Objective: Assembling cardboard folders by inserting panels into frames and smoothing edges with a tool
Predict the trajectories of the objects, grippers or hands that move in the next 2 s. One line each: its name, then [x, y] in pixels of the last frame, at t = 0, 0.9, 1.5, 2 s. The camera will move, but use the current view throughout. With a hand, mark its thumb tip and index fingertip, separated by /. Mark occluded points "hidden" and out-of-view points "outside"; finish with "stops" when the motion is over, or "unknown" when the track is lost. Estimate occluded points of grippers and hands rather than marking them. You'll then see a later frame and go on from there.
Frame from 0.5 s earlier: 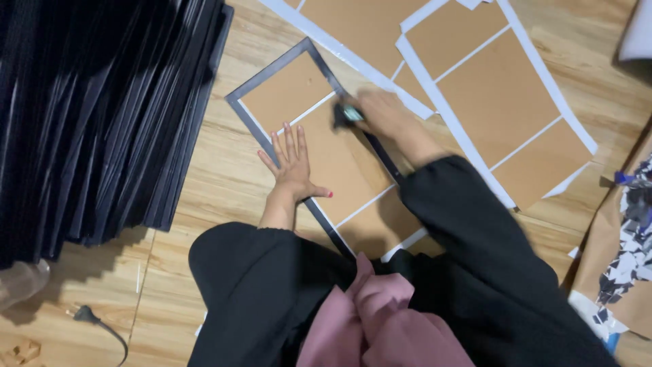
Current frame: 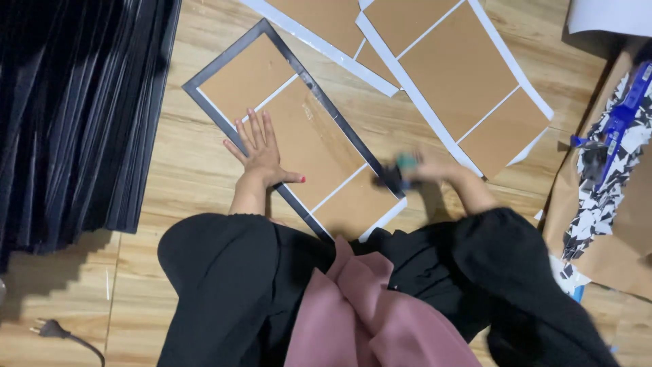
black and green smoothing tool: [397, 173] [310, 121] [345, 181] [327, 64]
left hand: [303, 182]/[264, 112] [301, 181]/[262, 112] [299, 185]/[263, 120] [284, 182]/[263, 114]
right hand: [394, 180]/[398, 173] [317, 132]/[315, 114] [349, 195]/[349, 181] [332, 82]/[329, 66]

